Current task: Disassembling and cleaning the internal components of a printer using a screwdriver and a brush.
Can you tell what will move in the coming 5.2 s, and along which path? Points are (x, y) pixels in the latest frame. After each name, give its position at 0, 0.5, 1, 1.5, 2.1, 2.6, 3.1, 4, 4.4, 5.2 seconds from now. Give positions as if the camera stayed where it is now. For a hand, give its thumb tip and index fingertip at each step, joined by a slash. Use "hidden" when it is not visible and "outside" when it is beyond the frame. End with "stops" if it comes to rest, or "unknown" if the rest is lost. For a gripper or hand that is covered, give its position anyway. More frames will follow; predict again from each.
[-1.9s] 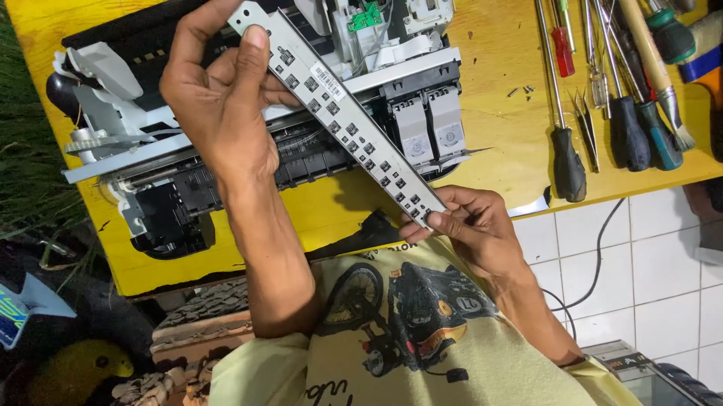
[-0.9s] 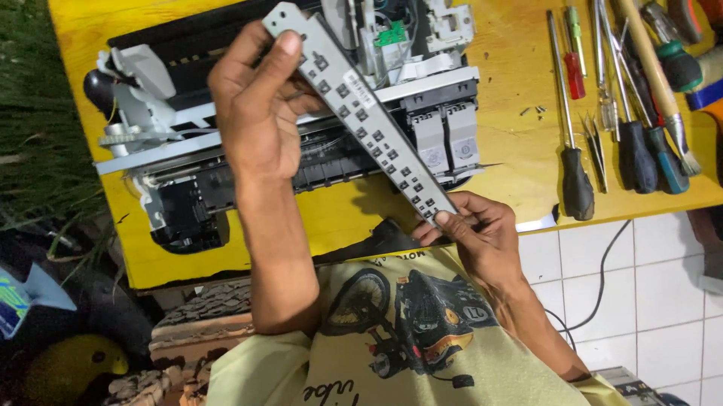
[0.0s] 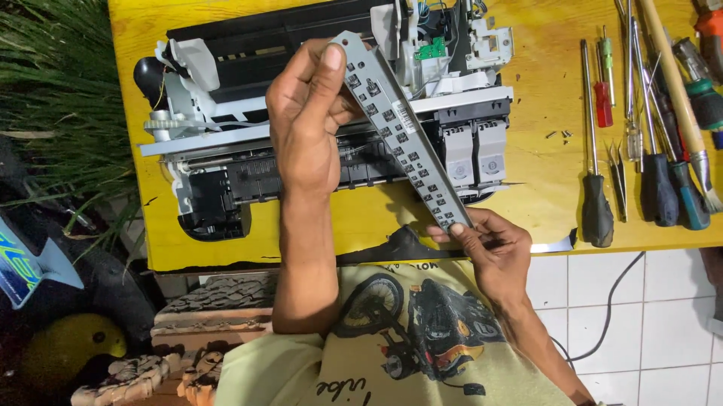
long grey perforated metal plate with barcode label: (400, 135) (409, 135) (411, 134) (411, 138) (393, 119) (382, 118) (418, 108) (432, 110) (435, 101) (480, 106)
left hand: (335, 58)/(346, 66) (349, 61)/(364, 30) (355, 62)/(360, 59) (357, 70)/(356, 88) (325, 37)/(321, 3) (296, 33)/(294, 3) (384, 38)/(440, 4) (459, 137)/(437, 65) (450, 126)/(439, 77) (485, 149)/(493, 113)
right hand: (451, 230)/(451, 217) (461, 224)/(460, 212) (455, 227)/(454, 215) (455, 226)/(453, 215) (455, 236)/(450, 207) (465, 250)/(448, 217) (459, 232)/(452, 221) (480, 210)/(468, 187) (481, 211)/(461, 206) (481, 214)/(475, 199)

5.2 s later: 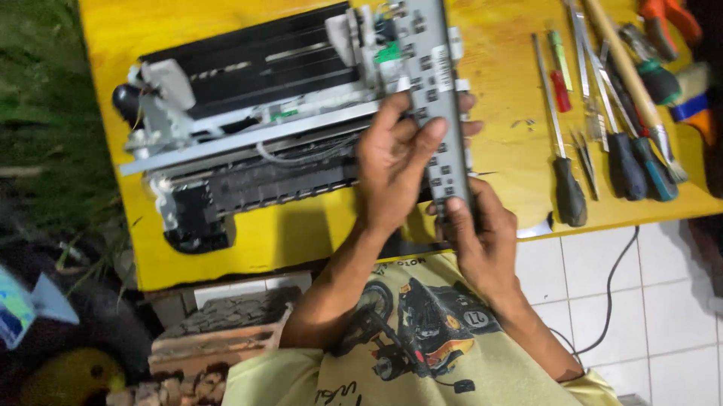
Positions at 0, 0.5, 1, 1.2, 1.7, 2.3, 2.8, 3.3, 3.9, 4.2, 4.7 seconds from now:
long grey perforated metal plate with barcode label: (436, 96) (423, 94) (396, 99) (374, 122) (341, 162) (471, 114) (367, 210) (304, 210) (297, 206) (296, 204) (297, 190)
left hand: (441, 131)/(445, 99) (409, 129)/(414, 113) (393, 127)/(399, 121) (357, 118)/(363, 105) (255, 102)/(285, 104) (428, 189)/(392, 148) (345, 234)/(339, 212) (308, 224)/(305, 190) (297, 219)/(293, 190) (297, 216)/(291, 187) (324, 197)/(308, 173)
right hand: (452, 199)/(447, 186) (412, 218)/(414, 184) (413, 212)/(412, 210) (428, 219)/(420, 216) (411, 241)/(406, 228) (418, 232)/(427, 239) (453, 232)/(504, 176) (376, 221)/(361, 188) (366, 213)/(346, 180) (363, 206)/(343, 174) (352, 187)/(337, 160)

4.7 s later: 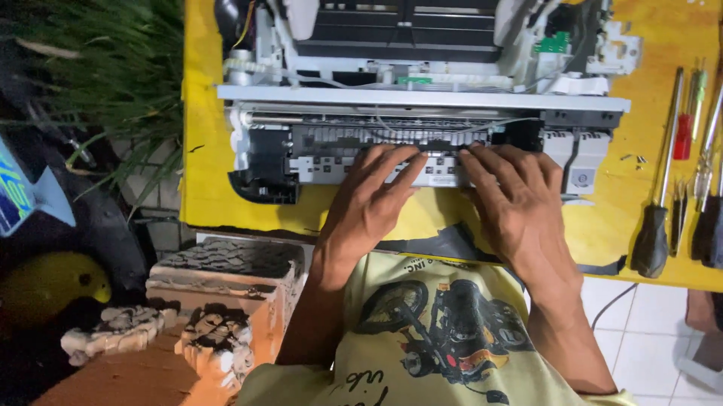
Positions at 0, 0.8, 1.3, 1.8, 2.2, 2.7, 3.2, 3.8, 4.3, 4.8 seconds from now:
long grey perforated metal plate with barcode label: (401, 170) (400, 168) (419, 167) (421, 177) (410, 176) (411, 181) (416, 171) (417, 173) (428, 175) (452, 179)
left hand: (421, 184)/(422, 156) (416, 188)/(426, 156) (416, 167)/(439, 157) (402, 180)/(450, 166) (404, 169)/(447, 161) (398, 176)/(455, 153) (423, 173)/(453, 141) (433, 195)/(446, 154) (247, 125)/(241, 112) (266, 122)/(260, 104)
right hand: (466, 184)/(463, 152) (518, 177)/(570, 139) (529, 177)/(631, 128) (528, 176)/(632, 131) (532, 181)/(627, 127) (498, 215)/(537, 176) (499, 177)/(494, 159) (480, 181)/(495, 153) (490, 198)/(506, 165) (502, 208)/(524, 172)

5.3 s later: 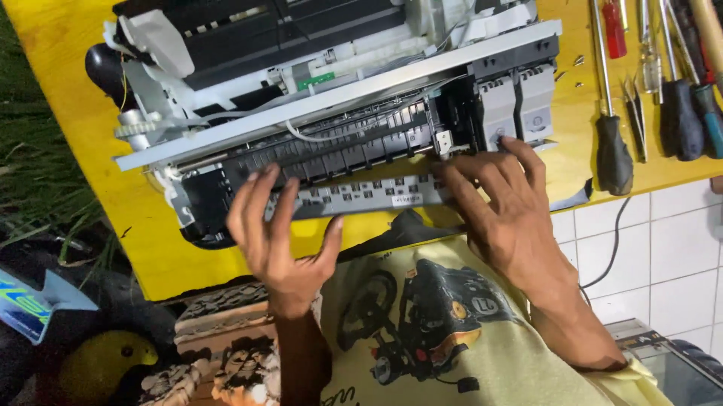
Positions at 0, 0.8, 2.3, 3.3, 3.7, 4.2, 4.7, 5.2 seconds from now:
long grey perforated metal plate with barcode label: (361, 195) (348, 200) (346, 184) (341, 184) (340, 182) (335, 184) (334, 185) (340, 176)
left hand: (340, 213)/(291, 181) (372, 194)/(355, 177) (338, 191)/(346, 162) (352, 191)/(341, 161) (352, 187)/(344, 158) (354, 194)/(336, 162) (347, 191)/(341, 162) (352, 190)/(345, 158)
right hand: (464, 188)/(446, 166) (433, 186)/(421, 158) (427, 169)/(404, 145) (425, 169)/(403, 144) (430, 160)/(402, 140) (420, 162)/(397, 146) (418, 172)/(395, 152) (499, 165)/(508, 134)

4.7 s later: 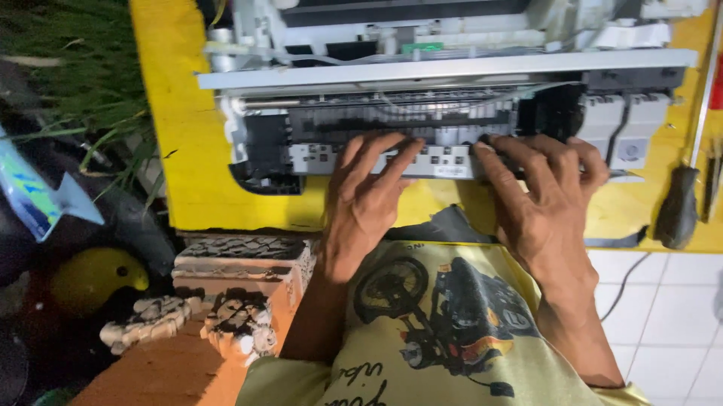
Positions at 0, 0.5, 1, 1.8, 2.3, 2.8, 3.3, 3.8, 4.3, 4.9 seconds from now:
left hand: (408, 172)/(417, 140) (413, 172)/(421, 137) (436, 179)/(436, 134) (468, 167)/(499, 133) (455, 164)/(501, 134) (500, 178)/(517, 138) (503, 177)/(517, 140) (504, 175)/(518, 140) (500, 177)/(520, 147) (499, 179)/(520, 147)
right hand: (496, 170)/(481, 143) (587, 183)/(608, 154) (580, 180)/(605, 147) (584, 180)/(598, 147) (585, 178)/(600, 146) (548, 193)/(593, 146) (544, 177)/(573, 140) (558, 166)/(572, 140) (549, 163)/(586, 137) (545, 166)/(584, 136)

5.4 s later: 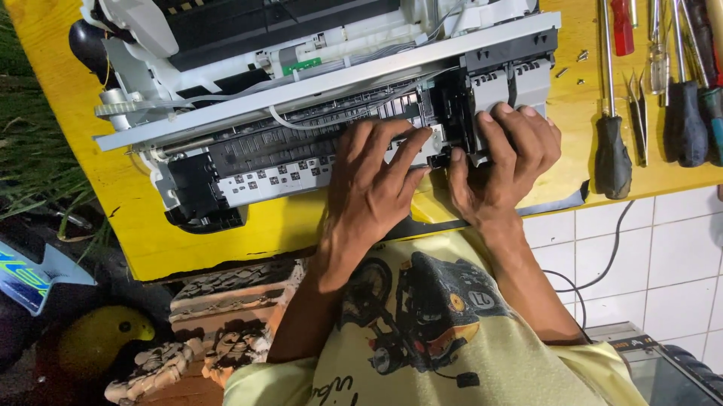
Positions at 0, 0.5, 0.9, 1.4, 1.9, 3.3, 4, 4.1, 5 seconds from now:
long grey perforated metal plate with barcode label: (331, 169) (332, 167) (331, 167) (331, 167) (330, 165) (311, 169) (333, 168) stops
left hand: (423, 165)/(429, 132) (423, 159)/(427, 127) (425, 159)/(429, 129) (424, 159)/(428, 131) (403, 146)/(420, 124) (240, 203)/(212, 174) (252, 205)/(236, 181) stops
right hand: (457, 148)/(483, 114) (457, 147)/(483, 113) (456, 147)/(483, 113) (454, 150)/(482, 113) (448, 171)/(486, 134) (381, 150)/(388, 140) (418, 184)/(423, 157) (416, 184)/(423, 161) (420, 176)/(423, 163)

